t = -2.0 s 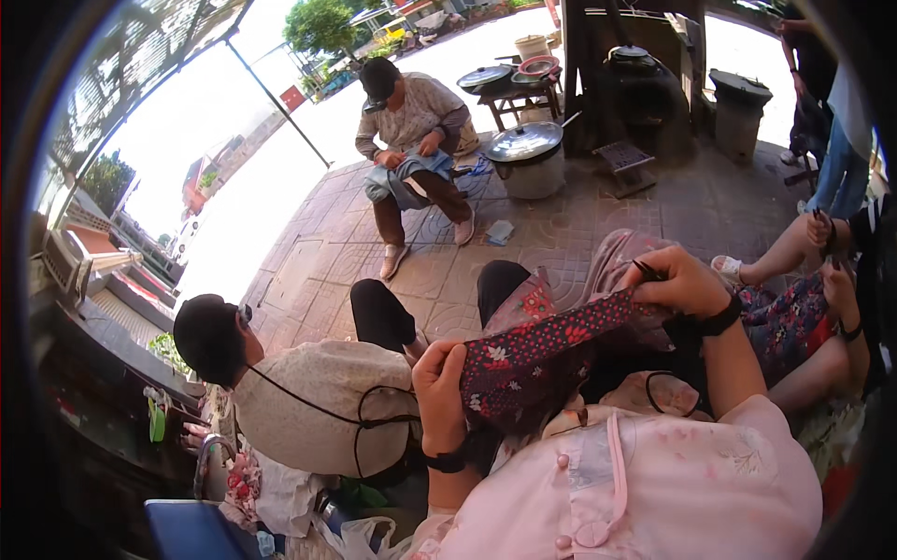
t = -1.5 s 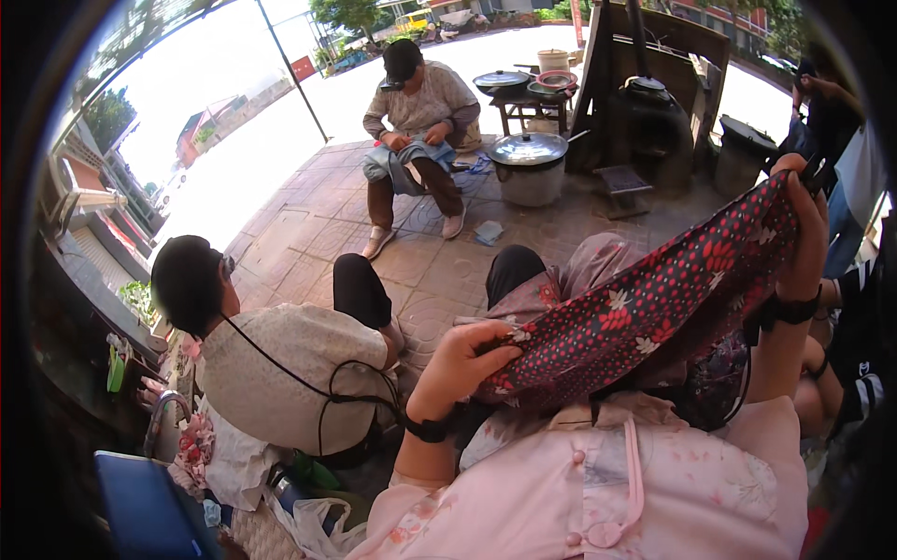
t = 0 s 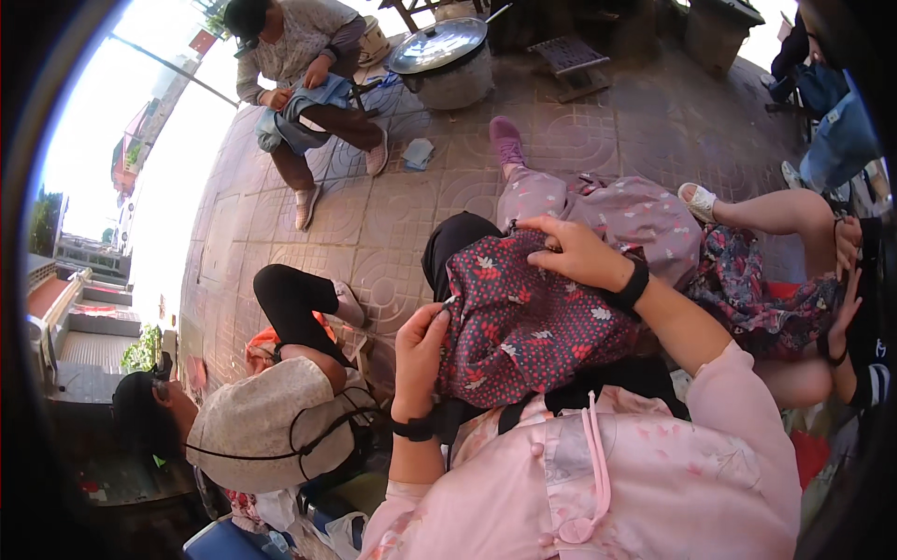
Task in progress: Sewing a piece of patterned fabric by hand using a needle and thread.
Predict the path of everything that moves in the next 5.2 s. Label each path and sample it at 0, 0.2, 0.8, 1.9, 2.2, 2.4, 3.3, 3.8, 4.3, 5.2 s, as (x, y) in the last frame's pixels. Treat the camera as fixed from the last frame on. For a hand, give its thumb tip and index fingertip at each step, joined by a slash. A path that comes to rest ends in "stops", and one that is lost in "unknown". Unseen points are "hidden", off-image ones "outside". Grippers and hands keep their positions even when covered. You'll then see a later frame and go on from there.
red and gray floral dotted fabric: (530, 319) (535, 322) (567, 285) (663, 277) (738, 317) (749, 308) (530, 327) (515, 332) (479, 320) (469, 309)
small black thread snips: (516, 227) (551, 212) (703, 156) hidden hidden hidden hidden (795, 149) hidden hidden
left hand: (446, 315)/(453, 309) (458, 323)/(460, 311) (428, 324)/(427, 314) (524, 273)/(530, 227) (549, 288)/(560, 237) (550, 277)/(554, 267) (341, 402)/(329, 376) (361, 357)/(356, 327) (377, 340)/(350, 310) (506, 389)/(514, 366)
right hand: (542, 252)/(534, 225) (528, 259)/(518, 235) (678, 163)/(666, 150) (804, 256)/(790, 194) unknown

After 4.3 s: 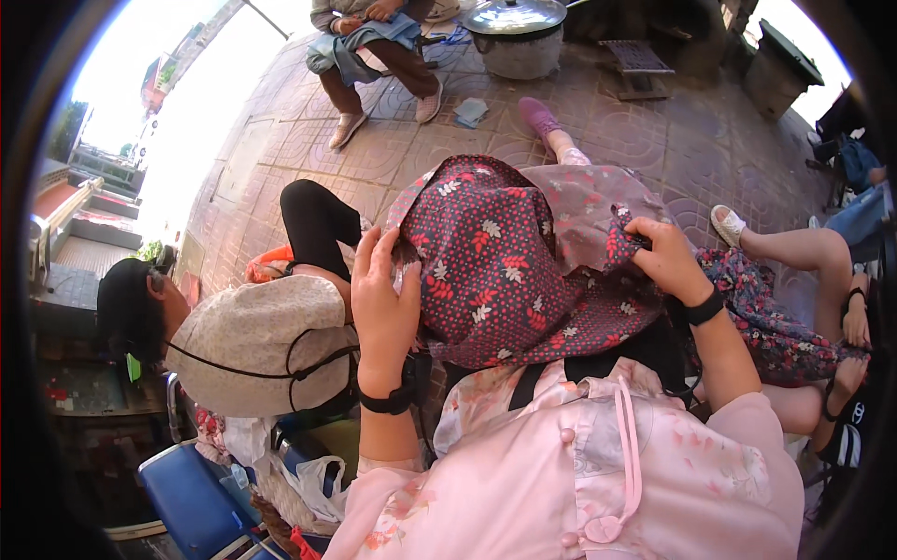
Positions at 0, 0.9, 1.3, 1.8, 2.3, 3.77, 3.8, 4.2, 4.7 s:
red and gray floral dotted fabric: (526, 266) (509, 260) (506, 263) (529, 279) (550, 258) (523, 234) (524, 234) (513, 255) (513, 253)
small black thread snips: hidden hidden (601, 255) hidden hidden hidden hidden hidden (515, 224)
left hand: (416, 267)/(394, 230) (532, 347)/(543, 324) (544, 341)/(555, 321) (470, 315)/(472, 295) (478, 272)/(476, 258) (462, 260)/(449, 232) (467, 261)/(453, 233) (472, 264)/(468, 253) (472, 271)/(472, 260)
right hand: (636, 250)/(627, 233) (581, 314)/(570, 285) (595, 269)/(585, 267) (599, 281)/(593, 271) (650, 286)/(638, 260) (476, 253)/(474, 247) (478, 248)/(477, 244) (482, 238)/(482, 233) (490, 247)/(497, 245)

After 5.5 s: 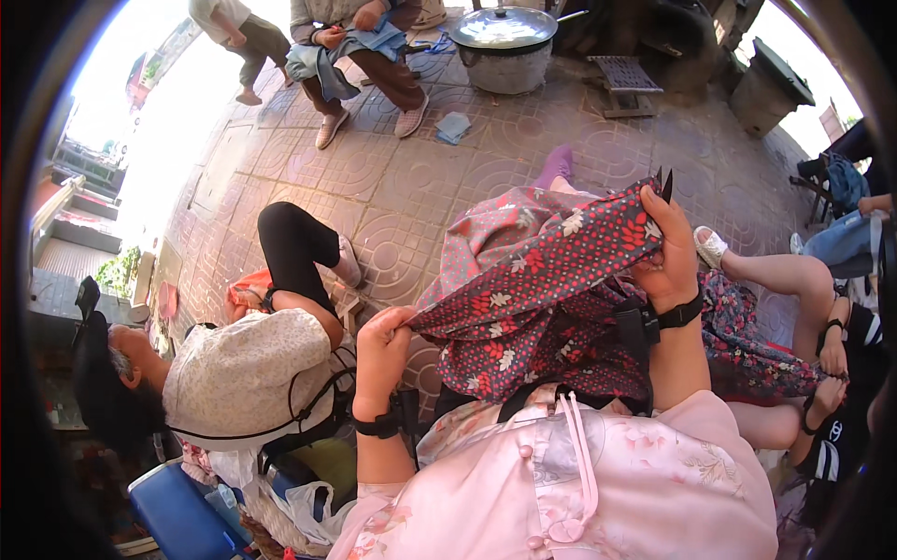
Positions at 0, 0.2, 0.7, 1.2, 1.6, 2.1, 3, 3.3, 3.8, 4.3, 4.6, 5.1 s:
red and gray floral dotted fabric: (540, 294) (548, 293) (532, 303) (532, 301) (532, 301) (532, 298) (547, 300) (548, 299) (538, 298) (568, 294) (587, 276) (580, 275)
small black thread snips: (663, 189) (675, 193) (675, 199) (673, 201) (665, 200) (639, 204) (634, 208) (633, 208) (630, 209) (632, 227) (640, 240) (628, 232)
left hand: (406, 328)/(415, 316) (392, 329)/(407, 317) (380, 337)/(396, 325) (391, 331)/(405, 317) (391, 315)/(401, 306) (385, 301)/(387, 287) (493, 296)/(491, 285) (491, 291)/(490, 283) (422, 281)/(418, 278) (489, 279)/(488, 253) (556, 281)/(557, 234) (535, 260)/(539, 266)
right hand: (647, 187)/(642, 199) (659, 190)/(656, 200) (659, 193)/(655, 200) (658, 196)/(654, 203) (652, 196)/(646, 205) (630, 202)/(626, 210) (622, 208)/(612, 213) (620, 208)/(612, 213) (618, 210)/(605, 210) (615, 235)/(602, 231) (616, 250)/(615, 257) (609, 230)/(601, 245)

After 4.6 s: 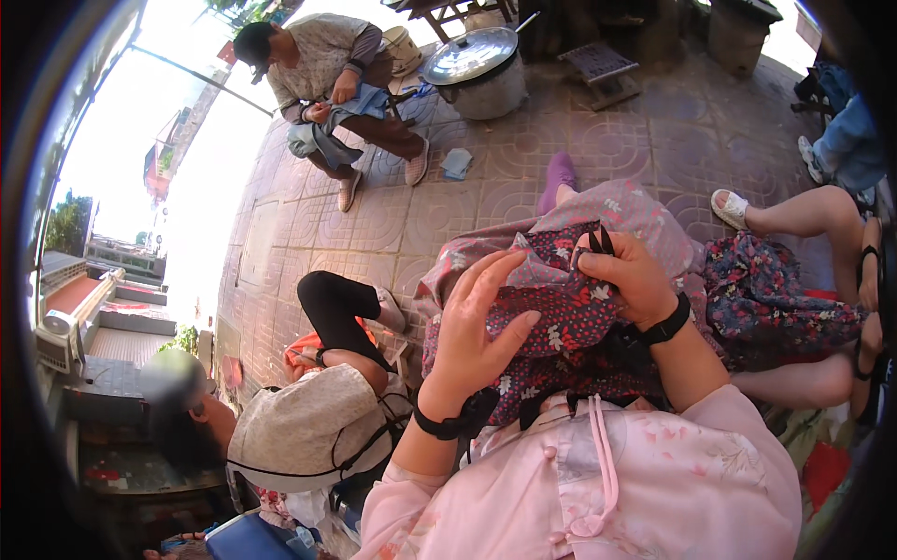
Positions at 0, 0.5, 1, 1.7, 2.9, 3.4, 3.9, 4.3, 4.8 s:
red and gray floral dotted fabric: (554, 294) (557, 291) (550, 304) (561, 363) (537, 402) (572, 354) (560, 336) (568, 334) (566, 329)
small black thread snips: (601, 244) (598, 236) (593, 252) (597, 306) (665, 312) (675, 283) (672, 272) (680, 243) (583, 308)
left hand: (526, 305)/(517, 262) (508, 289)/(517, 292) (491, 303)/(502, 303) (527, 347)/(526, 342) (375, 393)/(394, 394) (442, 336)/(458, 343) (452, 323)/(465, 321) (478, 335)/(487, 324) (535, 350)/(529, 318)
right hand: (578, 261)/(579, 268) (576, 241)/(573, 256) (562, 271)/(560, 272) (561, 330)/(559, 326) (636, 333)/(638, 331) (658, 284)/(662, 301) (657, 275)/(654, 284) (677, 234)/(639, 231) (581, 321)/(570, 315)

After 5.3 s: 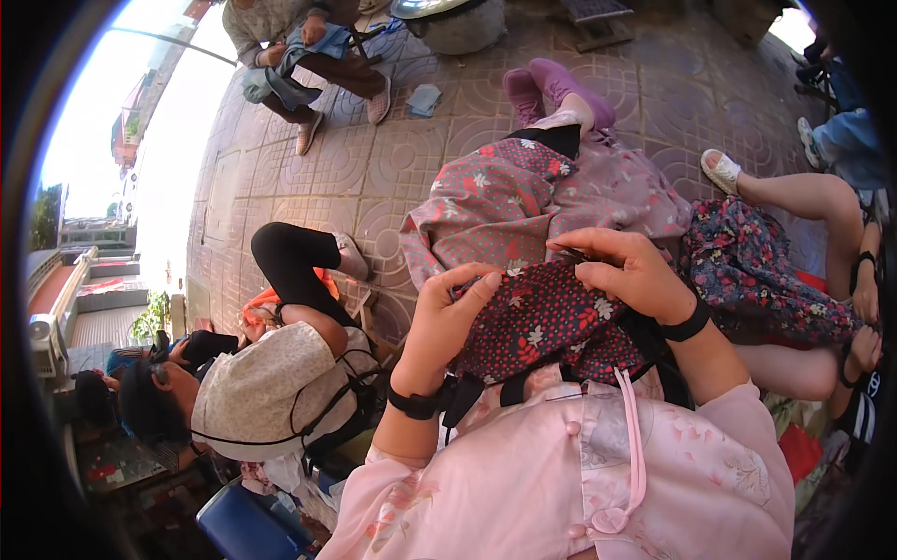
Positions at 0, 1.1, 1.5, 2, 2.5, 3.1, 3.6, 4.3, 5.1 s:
red and gray floral dotted fabric: (540, 291) (527, 265) (532, 270) (526, 274) (525, 273) (523, 275) (527, 275) (528, 274) (523, 249)
small black thread snips: (575, 253) (532, 275) (533, 275) (539, 282) (565, 270) (544, 278) (545, 273) (537, 279) (551, 251)
left hand: (498, 283)/(504, 279) (486, 276)/(507, 274) (505, 284)/(510, 281) (510, 290)/(511, 283) (496, 275)/(507, 274) (490, 272)/(505, 269) (509, 280)/(515, 269) (513, 282)/(514, 275) (488, 261)/(493, 257)
right hand: (574, 275)/(557, 247) (539, 290)/(527, 267) (544, 289)/(529, 273) (539, 299)/(529, 272) (549, 287)/(539, 258) (542, 296)/(531, 267) (543, 285)/(532, 261) (540, 293)/(532, 270) (547, 271)/(536, 247)

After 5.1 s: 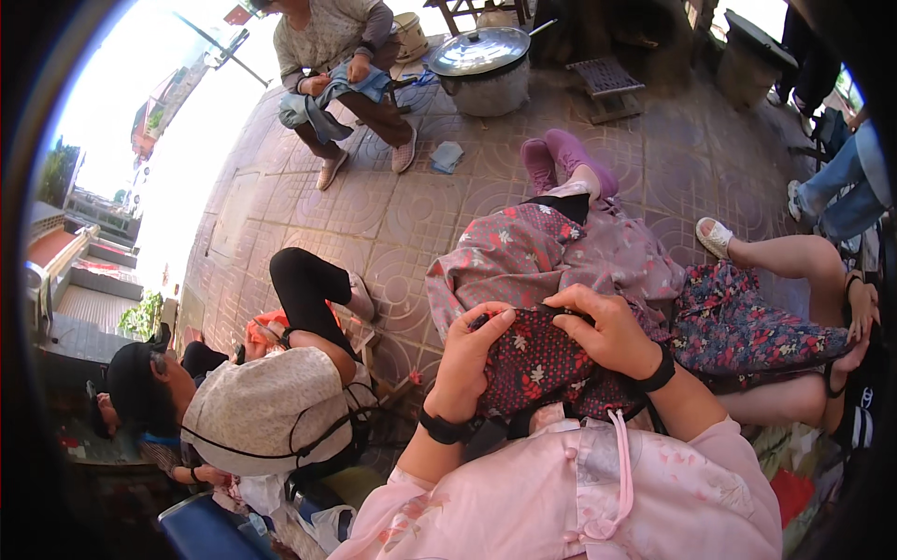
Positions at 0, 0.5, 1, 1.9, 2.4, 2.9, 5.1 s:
red and gray floral dotted fabric: (540, 308) (537, 334) (537, 322) (538, 315) (550, 313) (551, 316) (546, 328)
small black thread snips: (563, 311) (565, 325) (560, 327) (560, 328) (565, 325) (567, 320) (567, 336)
left hand: (509, 316)/(513, 313) (526, 322)/(532, 319) (524, 325)/(531, 321) (517, 326)/(518, 317) (514, 326)/(520, 319) (525, 321)/(528, 314) (533, 334)/(535, 327)
right hand: (559, 327)/(551, 307) (555, 341)/(550, 315) (555, 341)/(548, 318) (555, 341)/(550, 320) (555, 339)/(550, 317) (560, 336)/(557, 312) (565, 351)/(558, 325)

